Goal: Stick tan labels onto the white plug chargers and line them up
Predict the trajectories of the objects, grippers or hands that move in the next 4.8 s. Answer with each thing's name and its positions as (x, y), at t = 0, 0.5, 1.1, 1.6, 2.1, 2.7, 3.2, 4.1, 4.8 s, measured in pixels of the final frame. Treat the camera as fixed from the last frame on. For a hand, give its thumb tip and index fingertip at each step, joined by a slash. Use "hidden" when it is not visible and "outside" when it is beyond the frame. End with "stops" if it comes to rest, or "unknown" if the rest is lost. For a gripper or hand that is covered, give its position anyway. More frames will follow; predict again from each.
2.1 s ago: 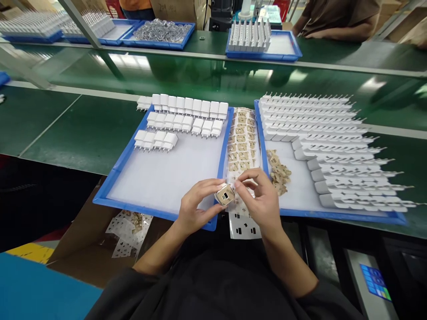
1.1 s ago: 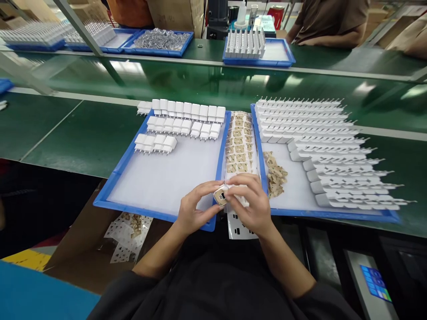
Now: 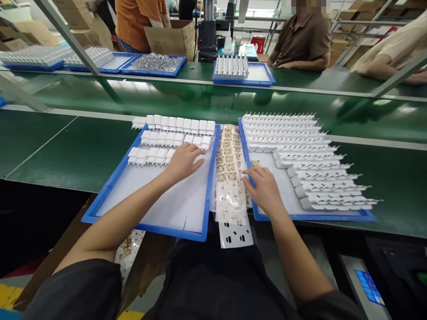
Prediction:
white plug charger: hidden hidden hidden (257, 149) (229, 191) (227, 197) (225, 200) (225, 200) (224, 196)
tan label: hidden (232, 174) (237, 187) (245, 188) (233, 209) (233, 206) (227, 202) stops
left hand: (203, 159)/(204, 155) (227, 170)/(233, 167) (237, 160)/(237, 153) (258, 155)/(256, 147) (223, 185)/(224, 183) (226, 207)/(231, 187) unknown
right hand: (244, 178)/(242, 174) (234, 178)/(234, 173) (245, 189)/(241, 190) (253, 189)/(248, 188) (240, 207)/(241, 207) (240, 200)/(239, 200) (235, 196)/(234, 197) (233, 194)/(234, 193) (230, 194)/(229, 193)

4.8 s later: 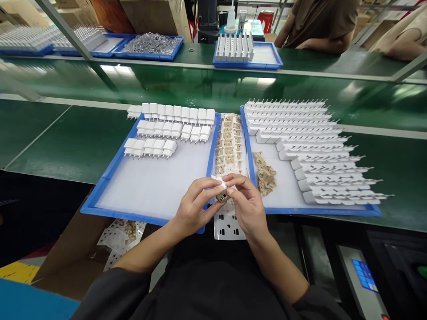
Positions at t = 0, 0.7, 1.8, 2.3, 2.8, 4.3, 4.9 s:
white plug charger: (222, 190) (201, 176) (179, 149) stops
white plug charger: hidden hidden hidden hidden hidden (243, 182) (229, 201)
tan label: (223, 196) (260, 181) hidden hidden hidden hidden hidden
tan label: hidden hidden (225, 166) (225, 166) (223, 167) (245, 212) (235, 212)
left hand: (222, 200)/(226, 189) (204, 178)/(201, 166) (222, 163)/(227, 159) (221, 164)/(228, 160) (220, 164)/(227, 160) (237, 175)/(239, 166) (227, 210)/(228, 190)
right hand: (229, 188)/(228, 187) (262, 182)/(261, 179) (228, 171)/(228, 165) (226, 171)/(226, 167) (224, 172)/(224, 168) (257, 205)/(258, 206) (243, 207)/(244, 208)

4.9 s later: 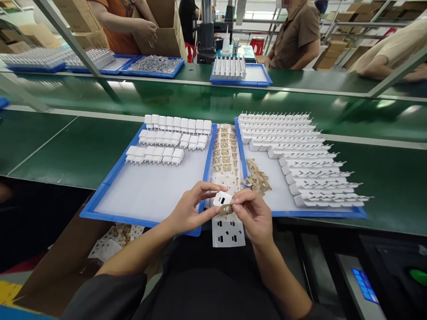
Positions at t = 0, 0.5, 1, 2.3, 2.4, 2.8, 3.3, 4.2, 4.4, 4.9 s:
white plug charger: (222, 200) (218, 199) (217, 199) (218, 192) (218, 192) (215, 196) (194, 168) (188, 157) stops
tan label: (227, 210) (221, 200) (219, 199) (219, 197) (219, 197) (216, 198) (253, 181) hidden hidden hidden
tan label: hidden hidden hidden hidden hidden hidden hidden (228, 166) (228, 167) (234, 177)
left hand: (220, 209)/(221, 190) (221, 209)/(221, 190) (221, 209)/(221, 189) (222, 203)/(219, 189) (221, 203)/(219, 190) (220, 206)/(215, 190) (199, 170)/(194, 163) (222, 163)/(228, 158) stops
right hand: (235, 205)/(235, 205) (230, 194)/(230, 193) (228, 194)/(228, 194) (223, 191)/(221, 187) (224, 190)/(222, 187) (223, 193)/(221, 185) (260, 181)/(260, 178) (228, 169)/(230, 164) (228, 169)/(230, 164) (241, 174)/(239, 175)

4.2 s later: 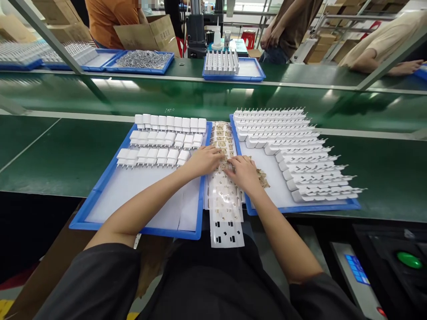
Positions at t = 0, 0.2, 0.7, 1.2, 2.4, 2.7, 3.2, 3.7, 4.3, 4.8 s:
tan label: (225, 165) (225, 166) (232, 177) (240, 184) (230, 209) (227, 203) (225, 202) (221, 203) stops
left hand: (219, 162)/(224, 157) (219, 163)/(225, 159) (218, 161)/(224, 158) (254, 145)/(257, 137) (223, 210)/(228, 187) (225, 214)/(229, 190) (223, 214)/(228, 190) (223, 213)/(227, 192) (220, 207)/(225, 197) (220, 210)/(222, 194)
right hand: (225, 168)/(227, 162) (225, 168)/(227, 163) (239, 173)/(236, 174) (251, 183)/(246, 183) (240, 203)/(238, 204) (237, 196)/(235, 197) (234, 197)/(232, 197) (230, 195)/(231, 193) (226, 197)/(225, 193) (227, 199)/(225, 197)

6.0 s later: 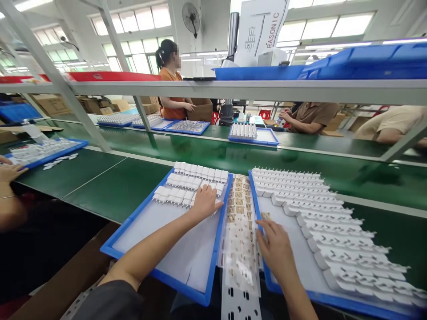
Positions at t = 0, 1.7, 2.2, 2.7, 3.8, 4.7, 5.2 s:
white plug charger: hidden hidden hidden hidden (229, 246) (221, 255) (220, 255)
tan label: hidden hidden hidden (252, 270) (252, 269) (227, 270) (223, 255)
left hand: (223, 202)/(214, 195) (231, 212)/(237, 208) (228, 213)/(235, 211) (325, 278)/(342, 266) (226, 256)/(226, 238) (222, 265)/(222, 245) (224, 263)/(221, 247)

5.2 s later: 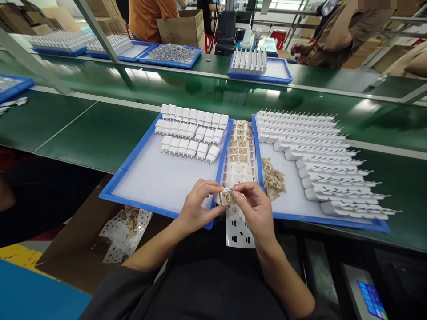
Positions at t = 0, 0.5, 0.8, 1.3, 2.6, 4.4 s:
tan label: (227, 197) (225, 199) (225, 200) (226, 203) (269, 180) hidden
blue plastic tray: (173, 167) (173, 167) (173, 167) (173, 167) (173, 167) (96, 149)
small white cloth wad: hidden (243, 202) (248, 200) hidden (284, 189) hidden
left hand: (227, 204)/(224, 191) (227, 203)/(225, 192) (226, 203)/(222, 194) (224, 203)/(224, 200) (147, 141)/(140, 134) (153, 167)/(166, 154)
right hand: (234, 192)/(235, 190) (231, 193)/(233, 193) (233, 192)/(234, 188) (230, 194)/(230, 192) (274, 181)/(274, 174) unknown

